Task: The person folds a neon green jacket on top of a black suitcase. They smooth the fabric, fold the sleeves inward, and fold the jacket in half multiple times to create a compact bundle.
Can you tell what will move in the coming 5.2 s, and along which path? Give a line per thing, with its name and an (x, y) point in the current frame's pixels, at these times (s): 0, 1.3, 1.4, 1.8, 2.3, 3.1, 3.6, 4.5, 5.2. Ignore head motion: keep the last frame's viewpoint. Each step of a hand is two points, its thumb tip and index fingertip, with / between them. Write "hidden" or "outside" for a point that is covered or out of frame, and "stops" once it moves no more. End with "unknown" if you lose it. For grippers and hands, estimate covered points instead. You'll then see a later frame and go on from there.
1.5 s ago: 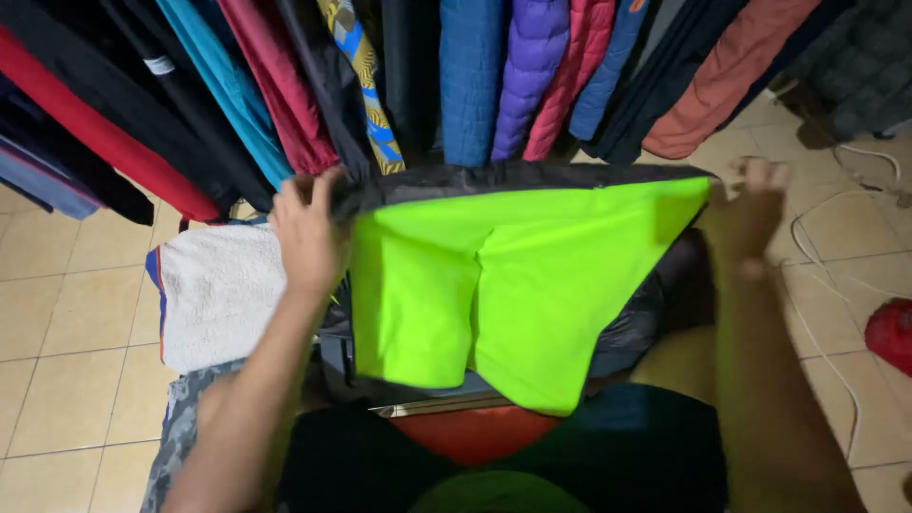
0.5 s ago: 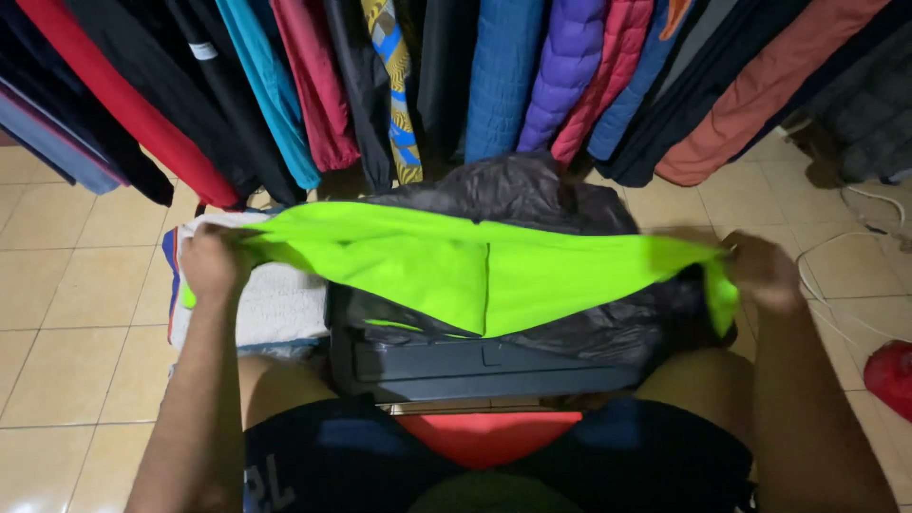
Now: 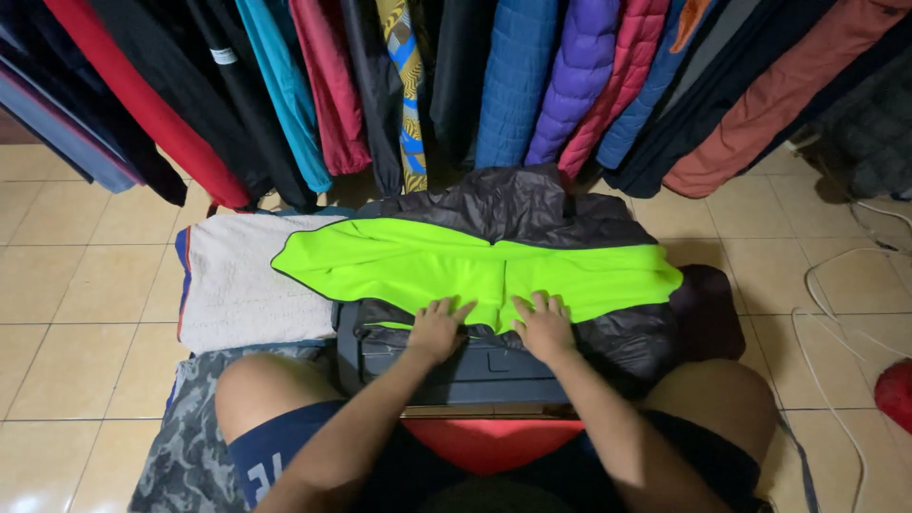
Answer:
neon green and black jacket: (492, 271) (483, 279) (482, 280) (508, 279) (491, 292) (484, 264) (486, 293) (464, 281) (484, 267)
left hand: (466, 337)/(476, 303) (422, 326)/(426, 316) (419, 323)/(423, 314) (308, 281)/(330, 254) (420, 322)/(417, 271) (253, 224)/(247, 217) (411, 335)/(426, 289) (354, 241)/(354, 203) (392, 295)/(394, 275)
right hand: (514, 324)/(515, 299) (498, 328)/(498, 322) (518, 326)/(509, 317) (691, 247)/(681, 241) (530, 294)/(535, 256) (711, 223)/(706, 214) (542, 345)/(529, 314) (568, 221)/(569, 195) (553, 303)/(548, 282)

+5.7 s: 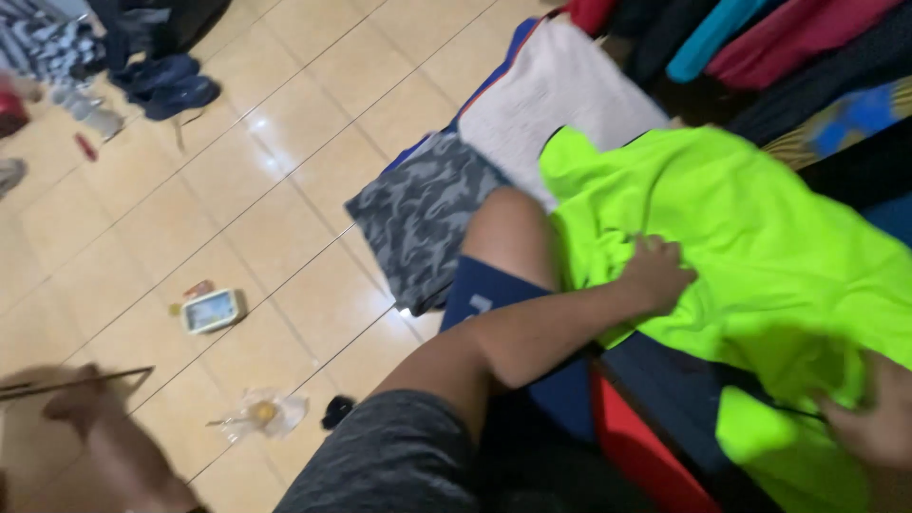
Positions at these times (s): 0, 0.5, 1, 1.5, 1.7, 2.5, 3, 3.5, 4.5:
neon green and black jacket: (741, 271) (777, 313) (777, 329) (784, 327) (794, 330) (790, 326) (775, 335) (766, 340) (752, 329)
left hand: (671, 288)/(683, 277) (640, 230)/(679, 208) (686, 287)/(663, 274) (672, 212)/(661, 210) (670, 218)/(695, 198) (654, 210)/(676, 168) (703, 422)/(722, 384) (699, 293)/(701, 283) (668, 272)/(677, 261)
right hand: (780, 386)/(808, 351) (904, 416)/outside (868, 426)/outside (852, 424)/(873, 397) outside (892, 453)/outside (789, 421)/(801, 433) (754, 407)/(757, 397) (712, 322)/(722, 294)

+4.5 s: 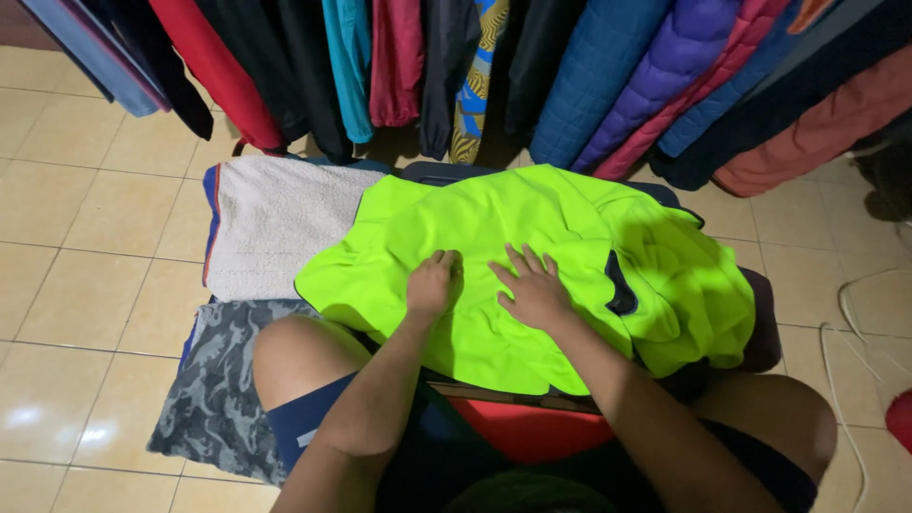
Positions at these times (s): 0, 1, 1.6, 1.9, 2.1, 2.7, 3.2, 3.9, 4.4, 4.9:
neon green and black jacket: (530, 274) (535, 280) (535, 283) (533, 282) (535, 280) (539, 280) (536, 284) (540, 272) (540, 276) (547, 288)
left hand: (458, 275)/(457, 264) (459, 293)/(452, 283) (457, 286)/(460, 279) (462, 269)/(465, 268) (458, 258)/(462, 258) (461, 221)/(439, 201) (440, 284)/(445, 283) (446, 316)/(430, 309) (507, 349)/(509, 327) (417, 261)/(418, 252)
right hand: (500, 294)/(492, 269) (501, 303)/(493, 282) (501, 305)/(494, 283) (500, 304)/(493, 282) (501, 304)/(494, 282) (503, 306)/(496, 283) (552, 340)/(547, 294) (690, 320)/(686, 295) (588, 257)/(598, 239) (522, 321)/(498, 300)

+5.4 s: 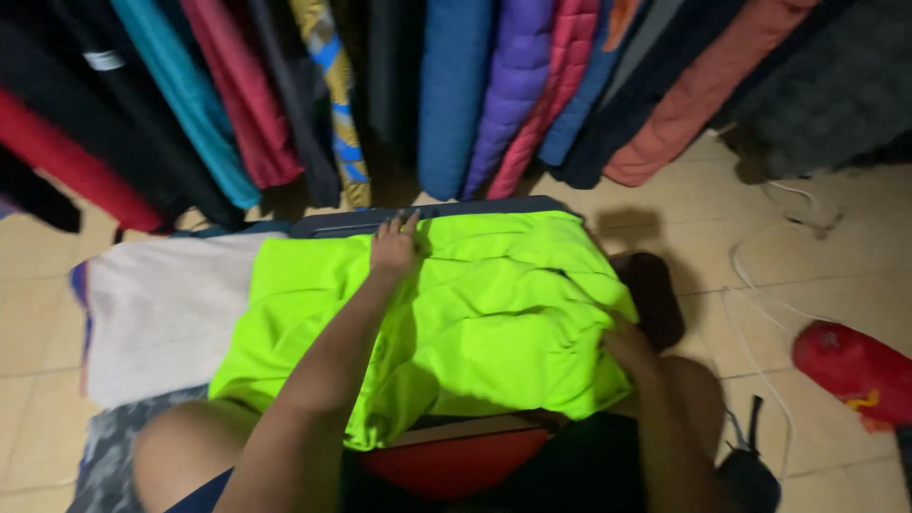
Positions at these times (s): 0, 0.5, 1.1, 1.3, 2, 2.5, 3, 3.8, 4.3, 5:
neon green and black jacket: (442, 321) (438, 329) (441, 305) (450, 314) (451, 301) (438, 318) (446, 321) (447, 328) (441, 331) (444, 301)
left hand: (418, 254)/(417, 215) (402, 262)/(390, 259) (333, 378)/(309, 370) (363, 386)/(329, 389) (276, 364)/(265, 339) (259, 344)/(227, 307) (331, 348)/(320, 332) (310, 393)/(295, 303) (224, 355)/(227, 312) (313, 349)/(311, 287)
right hand: (598, 331)/(602, 303) (577, 326)/(579, 299) (600, 304)/(605, 282) (553, 295)/(558, 250) (647, 267)/(653, 249) (568, 310)/(577, 259) (602, 332)/(598, 315) (569, 355)/(560, 293) (629, 328)/(625, 298) (583, 331)/(579, 281)

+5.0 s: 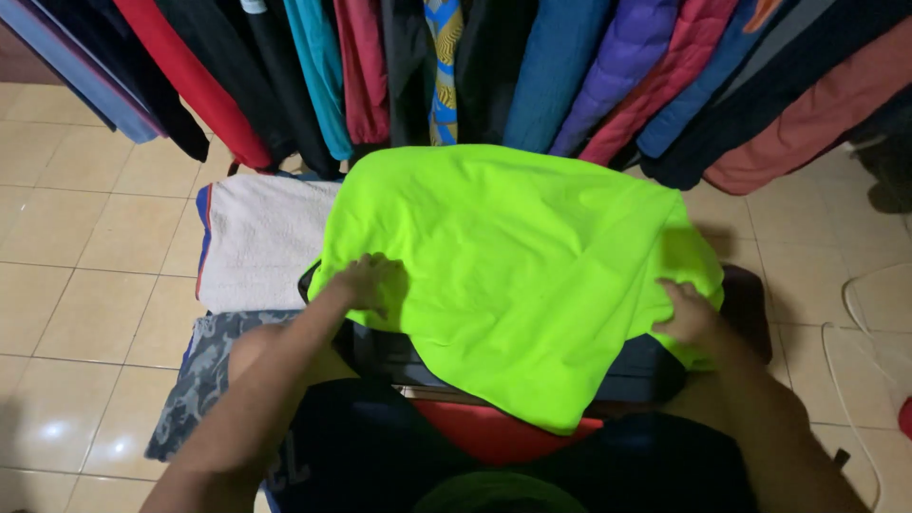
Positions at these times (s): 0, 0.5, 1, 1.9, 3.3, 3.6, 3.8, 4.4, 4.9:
neon green and black jacket: (513, 271) (525, 249) (533, 238) (523, 235) (510, 228) (516, 258) (523, 252) (499, 248) (470, 240)
left hand: (384, 292)/(392, 234) (299, 186)/(299, 177) (396, 307)/(384, 266) (290, 277)/(281, 246) (326, 260)/(339, 271) (351, 293)/(340, 293) (361, 277)/(339, 282) (369, 308)/(367, 303) (370, 274)/(362, 280)
right hand: (652, 328)/(657, 277) (753, 273)/(764, 269) (643, 318)/(669, 285) (716, 288)/(725, 264) (675, 257)/(674, 270) (617, 285)/(625, 267) (571, 263)/(578, 245) (423, 205)/(421, 176) (398, 195)/(395, 192)

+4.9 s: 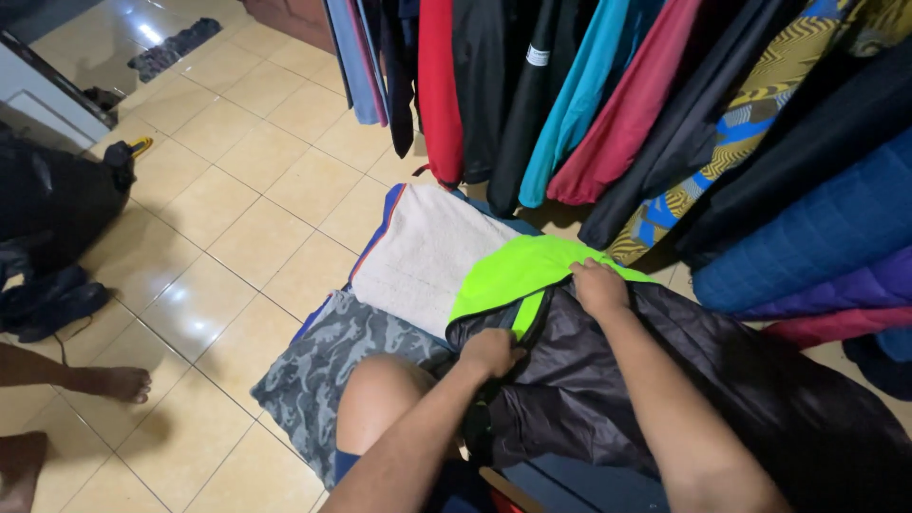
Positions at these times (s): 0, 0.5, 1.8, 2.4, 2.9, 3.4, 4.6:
neon green and black jacket: (641, 363) (683, 384) (690, 444) (694, 445) (697, 442) (691, 438) (676, 419)
left hand: (525, 350)/(510, 348) (487, 347)/(480, 343) (492, 389)/(475, 371) (483, 337)/(492, 328) (507, 349)/(503, 325) (504, 319)/(506, 313) (467, 289)/(443, 271)
right hand: (576, 276)/(572, 270) (748, 445)/(738, 429) (584, 451)/(615, 451) (595, 466)/(608, 485) (608, 428)/(631, 402) (650, 332)/(647, 327) (622, 395)/(628, 370)

